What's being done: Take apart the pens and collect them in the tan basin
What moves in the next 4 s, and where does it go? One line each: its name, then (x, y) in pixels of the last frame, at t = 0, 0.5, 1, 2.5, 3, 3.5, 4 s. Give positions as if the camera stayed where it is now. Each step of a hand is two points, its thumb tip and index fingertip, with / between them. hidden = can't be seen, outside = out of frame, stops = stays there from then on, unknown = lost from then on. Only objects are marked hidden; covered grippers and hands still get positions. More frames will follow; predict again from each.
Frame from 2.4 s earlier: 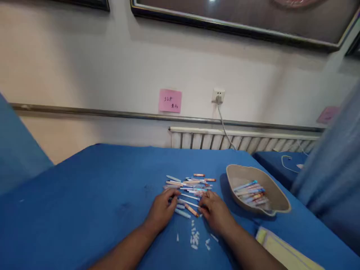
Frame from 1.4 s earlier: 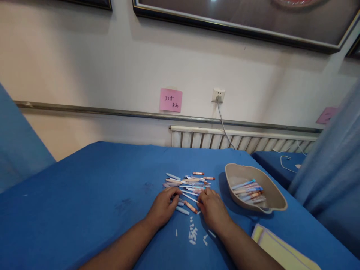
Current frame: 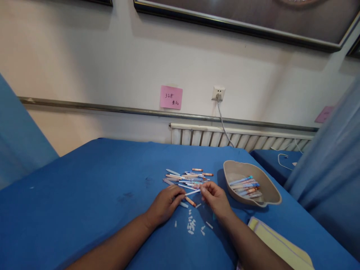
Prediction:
light blue pen barrel: (183, 205) (183, 205) (185, 196) (184, 216) (190, 226) (188, 224) (188, 210)
thin white pen refill: (192, 193) (201, 191) (202, 189) (193, 202) (196, 208) (195, 207) (193, 205)
left hand: (185, 195)/(187, 199) (185, 207)/(187, 208) (184, 197)/(184, 198) (193, 204)/(194, 204) (197, 212)/(199, 213) (197, 211)/(196, 211) (194, 204)/(193, 207)
right hand: (201, 188)/(202, 192) (211, 181)/(211, 188) (213, 180)/(212, 186) (197, 195)/(193, 195) (196, 198)/(198, 205) stops

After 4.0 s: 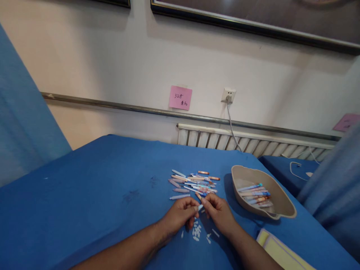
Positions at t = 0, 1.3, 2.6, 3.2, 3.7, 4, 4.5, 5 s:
light blue pen barrel: (195, 213) (186, 192) (182, 199) (182, 199) (182, 198) (182, 199) (190, 194) (195, 202)
thin white pen refill: (200, 208) (191, 187) (189, 186) (189, 185) (189, 184) (189, 185) (195, 190) hidden
teal-tipped pen top: hidden hidden hidden hidden hidden (202, 189) (205, 191) (203, 198)
left hand: (201, 207)/(199, 210) (191, 189)/(186, 197) (190, 187)/(189, 191) (190, 187)/(189, 192) (190, 187)/(188, 192) (190, 187)/(189, 192) (195, 193)/(193, 197) (199, 204)/(198, 205)
right hand: (202, 200)/(206, 210) (206, 195)/(207, 196) (216, 193)/(212, 191) (218, 197)/(213, 195) (209, 189)/(205, 187) (207, 193)/(206, 192) (209, 188)/(209, 190) (206, 194)/(207, 196)

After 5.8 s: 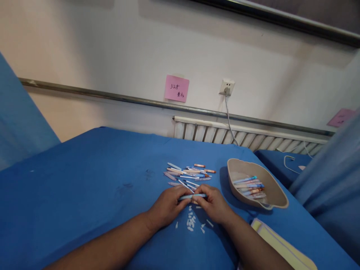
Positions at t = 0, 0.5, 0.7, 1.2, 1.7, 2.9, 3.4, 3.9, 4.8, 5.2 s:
light blue pen barrel: (186, 197) (188, 192) (188, 191) (181, 187) (181, 189) (242, 174) (252, 174) hidden hidden hidden
teal-tipped pen top: (200, 196) (201, 194) (197, 193) (201, 189) (201, 189) (256, 168) (257, 172) hidden hidden hidden
left hand: (191, 200)/(195, 198) (188, 190)/(186, 197) (189, 189)/(188, 189) (187, 185)/(183, 190) (189, 190)/(185, 190) (246, 181)/(241, 182) (252, 192)/(248, 183) (207, 174)/(205, 176) (169, 185)/(171, 186) (172, 192)/(175, 189)
right hand: (194, 197)/(196, 201) (196, 193)/(196, 195) (198, 190)/(199, 197) (197, 192)/(198, 190) (196, 190)/(197, 191) unknown

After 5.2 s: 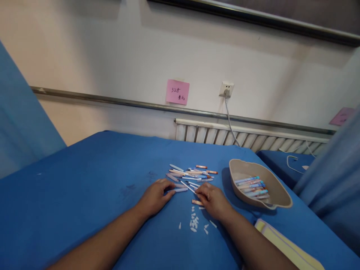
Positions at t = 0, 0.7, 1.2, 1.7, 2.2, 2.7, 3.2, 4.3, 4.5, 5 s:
pale lavender pen barrel: (179, 190) (180, 190) (180, 188) (173, 177) (172, 179) (174, 183) (178, 191) (178, 198) stops
thin white pen refill: (188, 187) (190, 187) (191, 185) (193, 184) (193, 184) (190, 186) (193, 191) (195, 192) (196, 192) (199, 188)
left hand: (175, 193)/(178, 190) (178, 191)/(181, 190) (177, 190)/(179, 190) (168, 180)/(172, 177) (169, 181)/(173, 179) (172, 185)/(176, 183) (179, 192)/(185, 190) (183, 199)/(184, 199) (186, 202)/(189, 202) (187, 200)/(189, 198)
right hand: (199, 195)/(195, 197) (199, 193)/(198, 193) (200, 193)/(197, 191) (204, 190)/(198, 189) (204, 190)/(199, 189) (204, 189)/(197, 187) (200, 190)/(200, 194) (200, 186)/(201, 191) (201, 185)/(201, 189) (201, 186)/(199, 188)

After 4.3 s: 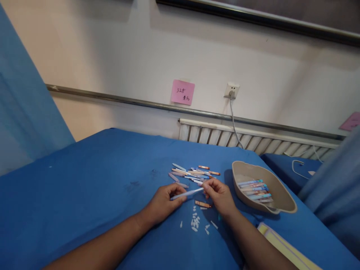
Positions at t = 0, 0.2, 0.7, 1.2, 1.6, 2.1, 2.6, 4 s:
pale lavender pen barrel: (182, 195) (183, 197) (183, 196) (182, 191) (181, 189) (177, 187) (177, 187) (182, 190)
thin white pen refill: (197, 191) (199, 191) (202, 187) (209, 182) stops
left hand: (186, 197)/(187, 197) (188, 200)/(192, 201) (190, 199)/(191, 197) (186, 193)/(189, 190) (183, 191)/(188, 188) (181, 190)/(181, 189) (180, 191)/(177, 194) (188, 192)/(183, 189)
right hand: (203, 186)/(204, 190) (204, 184)/(204, 188) (204, 185)/(202, 188) (214, 177)/(210, 181) stops

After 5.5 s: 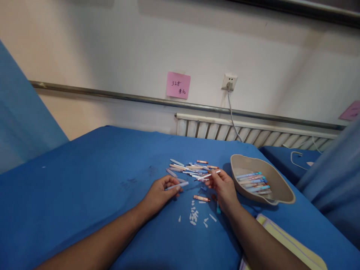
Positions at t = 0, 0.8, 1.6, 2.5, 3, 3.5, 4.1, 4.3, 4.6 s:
pale lavender pen barrel: (177, 186) (182, 187) (176, 182) (176, 181) (180, 179) (183, 184) (183, 186) stops
thin white pen refill: (208, 175) (202, 180) (202, 180) (198, 182) (205, 176) (205, 177) (205, 177) (205, 178) (201, 180)
left hand: (182, 187)/(179, 187) (183, 191)/(186, 191) (184, 187)/(183, 190) (186, 186)/(183, 190) (180, 179)/(185, 187) (184, 186)/(185, 194) (185, 188)/(184, 197) (185, 188)/(184, 197) (186, 191)/(184, 201)
right hand: (213, 171)/(209, 174) (204, 175)/(204, 179) (205, 175)/(205, 179) (201, 177)/(201, 180) (210, 173)/(208, 175) (210, 172)/(207, 176) (209, 173)/(207, 176) (209, 173)/(207, 176) (204, 177)/(202, 180)

